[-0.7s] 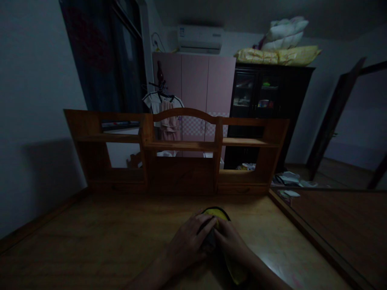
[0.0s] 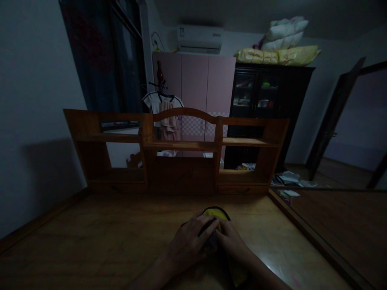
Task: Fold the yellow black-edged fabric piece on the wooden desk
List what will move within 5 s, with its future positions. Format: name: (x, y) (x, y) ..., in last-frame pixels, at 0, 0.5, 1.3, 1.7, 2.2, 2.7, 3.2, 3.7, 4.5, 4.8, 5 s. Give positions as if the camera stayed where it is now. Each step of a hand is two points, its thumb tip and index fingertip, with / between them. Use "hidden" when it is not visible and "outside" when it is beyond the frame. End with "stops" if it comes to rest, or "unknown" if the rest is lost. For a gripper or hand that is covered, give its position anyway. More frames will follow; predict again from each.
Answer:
small dark glossy object: (210, 239) (210, 239) (210, 239) (210, 239) (210, 239) (209, 238) (209, 238) (209, 238) (206, 231) stops
left hand: (208, 246)/(218, 223) (207, 247)/(218, 223) (209, 246)/(218, 223) (208, 245)/(218, 222) (209, 246)/(218, 223) (206, 242)/(217, 221) (206, 242)/(216, 219) (207, 242)/(216, 220) (205, 239)/(211, 217) (204, 237)/(210, 213) (206, 239)/(209, 213)

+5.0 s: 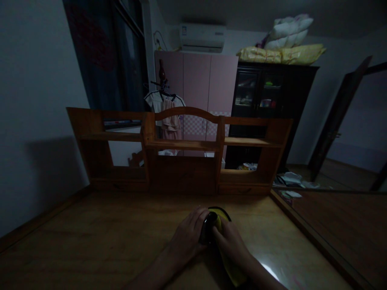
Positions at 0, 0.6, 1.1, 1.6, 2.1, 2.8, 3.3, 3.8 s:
left hand: (207, 238)/(210, 213) (208, 240)/(211, 215) (207, 243)/(211, 216) (209, 247)/(212, 214) (210, 248)/(215, 216) (213, 252)/(215, 216) (213, 252)/(215, 216) (208, 256)/(215, 217)
right hand: (213, 226)/(209, 224) (213, 225)/(217, 234) (214, 229)/(209, 228) (214, 227)/(210, 228) (216, 227)/(213, 227) (217, 227)/(214, 227) (217, 227)/(214, 227) (216, 228)/(211, 218)

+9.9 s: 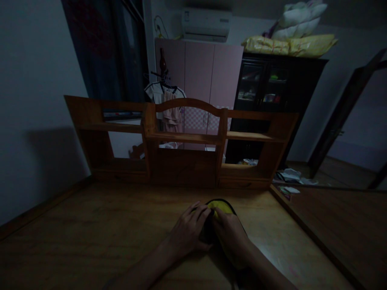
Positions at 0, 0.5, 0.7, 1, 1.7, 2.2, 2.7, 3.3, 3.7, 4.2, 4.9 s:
right hand: (214, 220)/(210, 213) (214, 220)/(210, 213) (214, 220)/(210, 212) (215, 222)/(210, 211) (215, 219)/(212, 215) (215, 228)/(210, 210) (214, 221)/(209, 214) stops

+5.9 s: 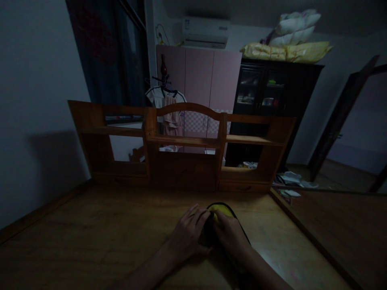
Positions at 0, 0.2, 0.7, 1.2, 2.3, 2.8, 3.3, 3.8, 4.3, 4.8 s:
left hand: (214, 249)/(213, 214) (214, 249)/(213, 215) (215, 250)/(215, 214) (216, 246)/(212, 212) (215, 249)/(214, 214) (215, 250)/(214, 213) (214, 249)/(214, 215) (215, 249)/(215, 216) (218, 254)/(218, 222) (215, 255)/(214, 218)
right hand: (215, 224)/(209, 214) (214, 224)/(207, 211) (215, 224)/(209, 209) (214, 227)/(211, 208) (214, 225)/(208, 209) (214, 224)/(208, 210) (217, 226)/(209, 213) (216, 226)/(210, 220) (215, 234)/(207, 221) (216, 228)/(210, 218)

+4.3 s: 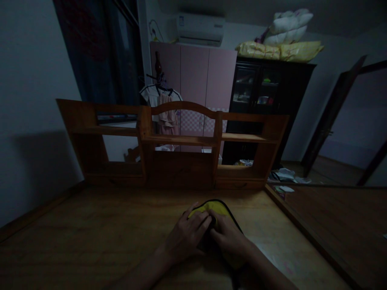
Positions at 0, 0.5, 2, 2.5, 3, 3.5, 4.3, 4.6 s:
small dark glossy object: (208, 230) (206, 228) (203, 225) (203, 225) stops
left hand: (214, 250)/(214, 219) (211, 251)/(210, 215) (211, 240)/(207, 210) (209, 242)/(208, 210) (206, 241)/(209, 210) (206, 241)/(209, 211) (209, 243)/(210, 211) (208, 245)/(211, 212)
right hand: (211, 230)/(204, 219) (212, 225)/(206, 215) (210, 217)/(205, 208) (211, 220)/(206, 208) (208, 221)/(205, 207) (208, 223)/(205, 207) (209, 224)/(206, 209) (209, 224)/(206, 211)

